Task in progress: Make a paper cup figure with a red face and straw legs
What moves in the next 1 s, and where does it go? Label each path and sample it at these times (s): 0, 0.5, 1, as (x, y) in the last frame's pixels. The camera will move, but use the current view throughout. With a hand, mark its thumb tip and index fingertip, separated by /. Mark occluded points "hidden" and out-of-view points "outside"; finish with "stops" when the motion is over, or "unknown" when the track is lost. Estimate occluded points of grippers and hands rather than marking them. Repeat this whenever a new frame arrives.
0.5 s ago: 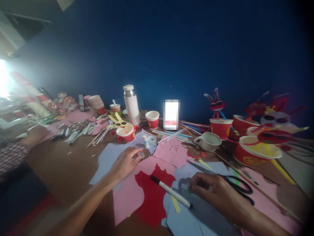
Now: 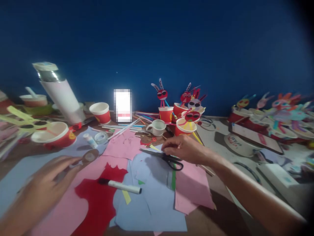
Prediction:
right hand: (166, 150)/(162, 153) (176, 158)/(173, 157) (173, 163)/(167, 160)

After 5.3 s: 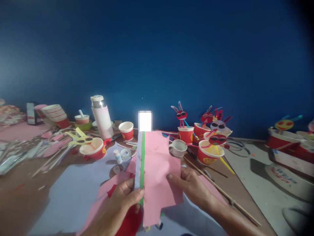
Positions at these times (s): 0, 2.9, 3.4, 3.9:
pink paper with green stripe: (157, 172) (96, 135) (158, 180) (156, 174)
left hand: (146, 189)/(148, 192) (90, 157)/(89, 164) (149, 186)/(149, 189) (149, 189)/(152, 180)

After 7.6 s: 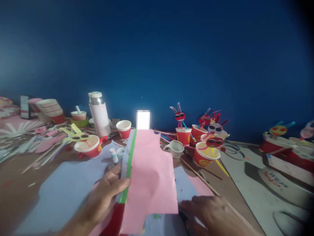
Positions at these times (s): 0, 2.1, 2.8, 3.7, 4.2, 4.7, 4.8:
black-handled scissors: (184, 216) (187, 227) (187, 227) (187, 227) (187, 227) (203, 210) (200, 206)
pink paper with green stripe: (149, 176) (194, 163) (183, 168) (161, 192) (139, 175) (161, 198) (161, 200)
small translucent cap: hidden (110, 168) (116, 208) (123, 201) hidden hidden hidden
left hand: (132, 177)/(137, 160) (112, 171)/(113, 165) (119, 215)/(125, 212) (137, 206)/(137, 202) (124, 191)/(122, 199) (145, 212)/(141, 219) (145, 214)/(139, 221)
right hand: (193, 217)/(185, 216) (193, 179)/(207, 208) (185, 178)/(198, 198) (172, 191)/(182, 213) (173, 204)/(173, 197) (191, 186)/(189, 186) (192, 182)/(190, 181)

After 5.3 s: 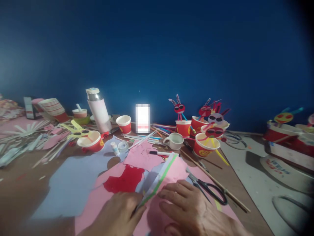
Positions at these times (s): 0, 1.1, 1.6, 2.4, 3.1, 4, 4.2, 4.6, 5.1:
white and blue glue stick: (115, 149) (115, 149) (115, 149) (115, 149) (115, 149) (114, 152) (140, 178) (169, 176) (161, 187)
small translucent cap: hidden (138, 219) (145, 218) (144, 221) (136, 210) (145, 193) (147, 190) (151, 183) hidden
left hand: (143, 205)/(137, 217) (136, 223)/(143, 218) (143, 218)/(153, 220) (141, 223)/(151, 225) (130, 218)/(136, 208) (118, 149)/(111, 161) (136, 169)/(132, 183) (149, 169)/(154, 176) (148, 171)/(151, 170)
right hand: (166, 220)/(160, 208) (167, 204)/(163, 202) (168, 204)/(165, 201) (167, 204)/(164, 202) (168, 204)/(160, 203) (169, 204)/(161, 194) (169, 215)/(166, 183) (176, 185)/(172, 181) (168, 195)/(163, 187)

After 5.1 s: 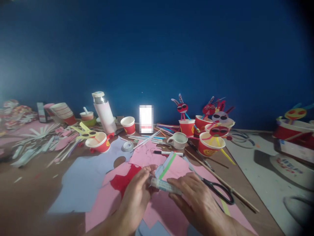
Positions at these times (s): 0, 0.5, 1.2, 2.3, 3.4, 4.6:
white and blue glue stick: (165, 186) (165, 185) (166, 190) (142, 206) (148, 218) (148, 216)
right hand: (172, 192)/(167, 185) (173, 189)/(167, 184) (173, 193)/(167, 195) (170, 194)/(166, 192) (170, 223)/(155, 215) (177, 204)/(162, 196)

